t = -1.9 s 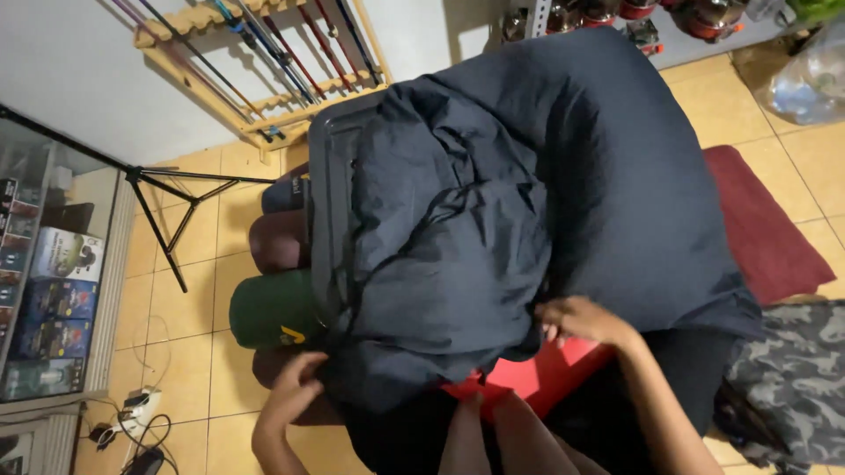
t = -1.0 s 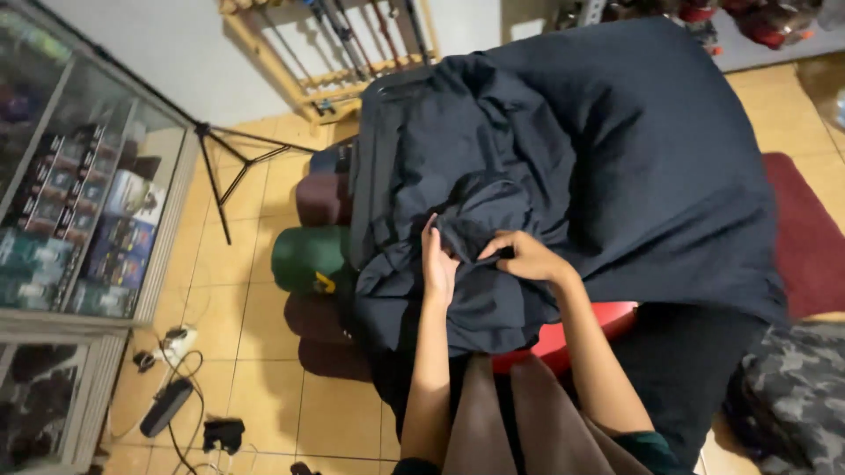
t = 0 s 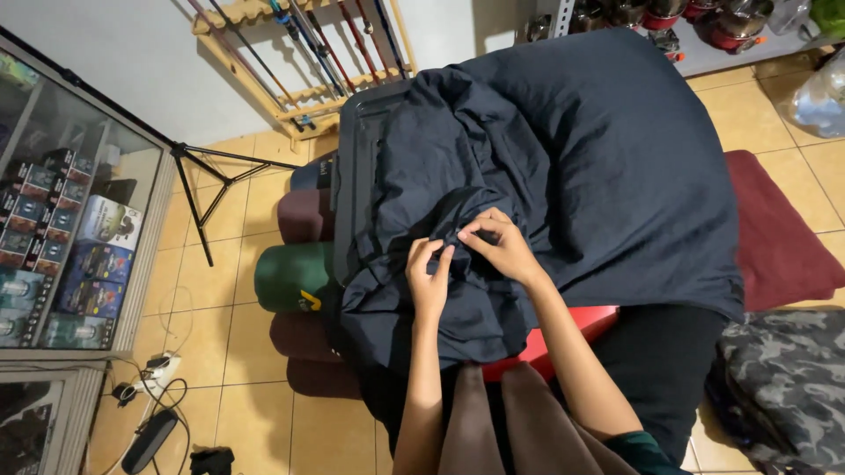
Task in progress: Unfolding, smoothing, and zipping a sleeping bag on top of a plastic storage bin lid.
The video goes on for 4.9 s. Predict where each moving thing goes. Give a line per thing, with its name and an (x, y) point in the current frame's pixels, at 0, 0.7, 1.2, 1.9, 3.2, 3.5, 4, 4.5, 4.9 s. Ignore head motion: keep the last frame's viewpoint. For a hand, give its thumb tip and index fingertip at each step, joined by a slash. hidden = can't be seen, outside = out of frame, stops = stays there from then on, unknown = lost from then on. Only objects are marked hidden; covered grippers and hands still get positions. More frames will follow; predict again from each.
left hand: (451, 246)/(446, 244) (443, 242)/(437, 242) (407, 201)/(401, 202) (430, 213)/(431, 207) (335, 217)/(342, 214) (301, 239)/(306, 236) (412, 217)/(419, 217) (477, 219)/(477, 211) (423, 216)/(427, 214)
right hand: (461, 239)/(461, 235) (464, 229)/(467, 228) (484, 211)/(481, 214) (507, 205)/(507, 208) (501, 204)/(500, 208) (511, 202)/(510, 205) (501, 201)/(504, 205) (498, 204)/(502, 209) (517, 198)/(518, 207)

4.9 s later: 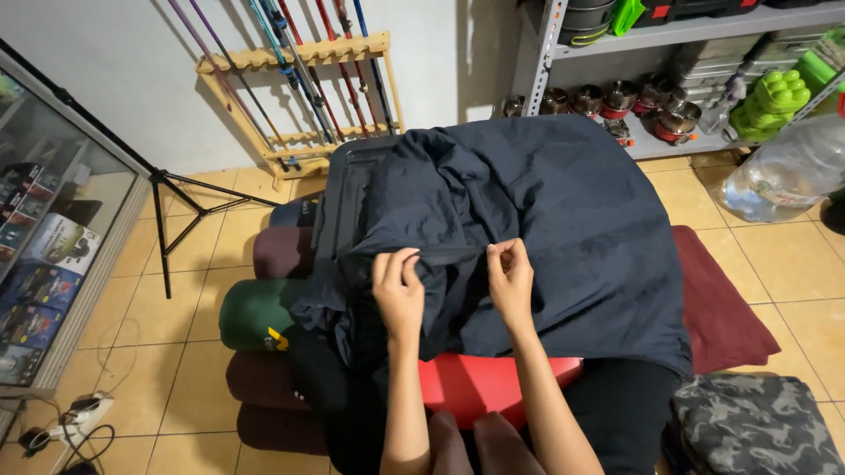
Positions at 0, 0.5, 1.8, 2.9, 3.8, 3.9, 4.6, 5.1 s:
left hand: (411, 253)/(415, 252) (347, 263)/(348, 255) (362, 226)/(369, 232) (148, 259)/(143, 252) (251, 265)/(220, 270) (357, 257)/(348, 239) (324, 258)/(324, 254) (251, 292)/(256, 282)
right hand: (496, 246)/(496, 253) (478, 251)/(477, 254) (445, 260)/(443, 264) (453, 252)/(454, 257) (442, 242)/(442, 245) (435, 247)/(436, 248) (393, 297)/(390, 278) (478, 276)/(479, 249)

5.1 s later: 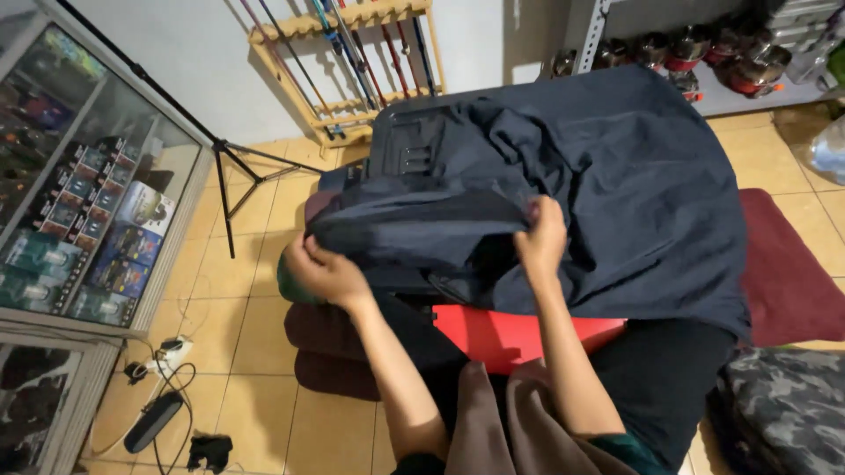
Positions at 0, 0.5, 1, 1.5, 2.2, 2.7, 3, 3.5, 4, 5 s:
left hand: (305, 238)/(309, 230) (422, 219)/(430, 215) (459, 225)/(457, 215) (465, 228)/(465, 222) (377, 221)/(379, 221) (321, 239)/(324, 240) (352, 236)/(358, 222) (463, 224)/(460, 221) (398, 217)/(397, 218) (466, 229)/(467, 214)
right hand: (518, 233)/(519, 204) (472, 223)/(461, 235) (464, 216)/(464, 220) (479, 216)/(475, 223) (519, 203)/(516, 204) (541, 210)/(540, 211) (524, 201)/(521, 201) (478, 215)/(476, 216) (497, 211)/(497, 215) (516, 209)/(516, 212)

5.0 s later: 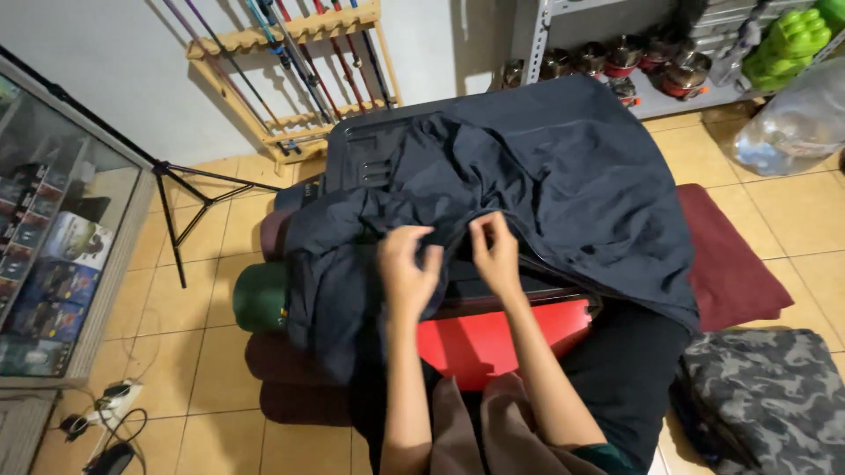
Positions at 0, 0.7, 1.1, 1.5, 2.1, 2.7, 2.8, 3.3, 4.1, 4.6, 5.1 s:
dark navy sleeping bag: (491, 211) (492, 210) (491, 208) (493, 212) (486, 205) (484, 214) (487, 213) (480, 209) (463, 211) stops
left hand: (428, 246)/(428, 232) (442, 247)/(442, 246) (428, 251)/(428, 249) (418, 254)/(419, 253) (574, 256)/(574, 235) (649, 263)/(646, 254) (649, 257)/(646, 250) (621, 239)/(622, 236) (461, 275)/(463, 272) (465, 280)/(467, 276) (464, 280)/(468, 279)
right hand: (476, 222)/(477, 226) (520, 219)/(522, 222) (574, 228)/(577, 231) (633, 252)/(638, 255) (599, 230)/(603, 231) (668, 256)/(668, 254) (665, 264)/(668, 254) (689, 204)/(706, 187) (525, 278)/(521, 272) (478, 281)/(485, 282) (504, 278)/(509, 278)

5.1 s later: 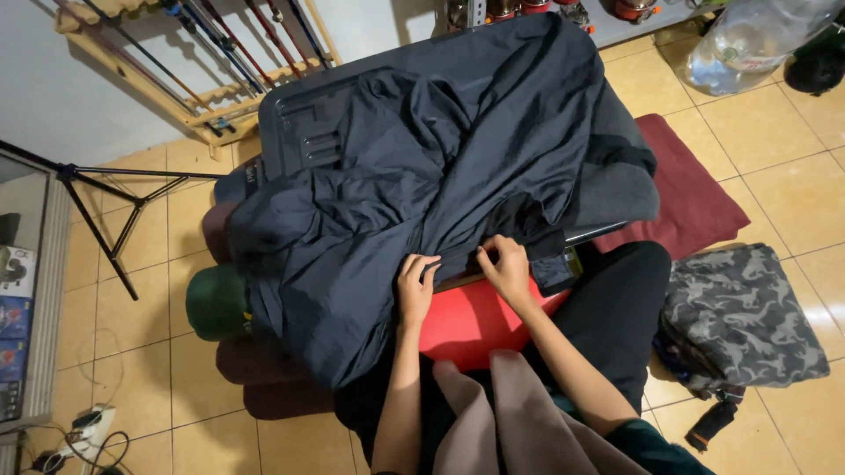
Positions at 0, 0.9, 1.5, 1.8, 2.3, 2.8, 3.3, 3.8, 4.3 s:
left hand: (436, 262)/(440, 260) (445, 256)/(445, 252) (495, 252)/(489, 244) (489, 254)/(488, 252) (476, 256)/(472, 254) (467, 255)/(463, 255) (475, 258)/(468, 254) stops
right hand: (478, 251)/(483, 251) (495, 241)/(497, 242) (506, 255)/(490, 246) (498, 251)/(496, 235) (500, 239)/(513, 237) (506, 232)/(523, 242) (483, 252)/(495, 248) (497, 243)/(496, 243) (528, 226)/(526, 229)

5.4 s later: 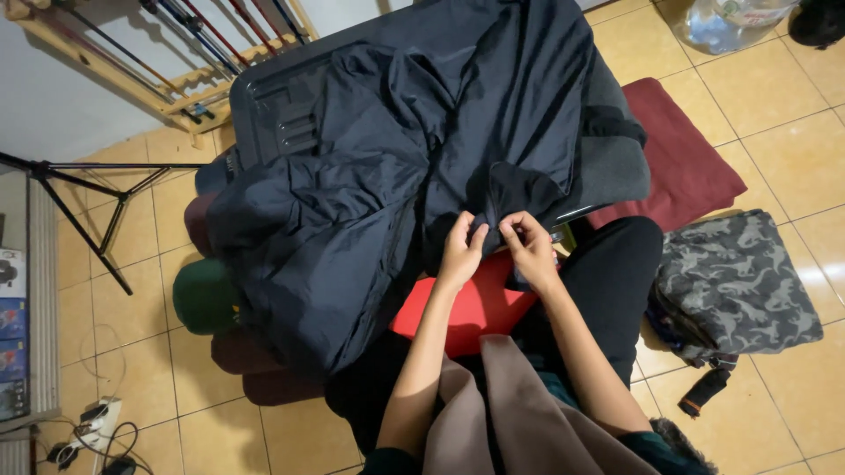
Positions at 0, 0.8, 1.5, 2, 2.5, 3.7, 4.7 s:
left hand: (482, 226)/(480, 227) (489, 242)/(491, 237) (486, 241)/(489, 243) (488, 234)/(486, 241) (486, 230)/(480, 242) (467, 226)/(468, 231) (483, 233)/(486, 237)
right hand: (498, 224)/(497, 225) (494, 245)/(488, 238) (505, 229)/(506, 221) (496, 215)/(521, 199) (527, 192)/(556, 195) (488, 224)/(484, 223) (493, 216)/(491, 223)

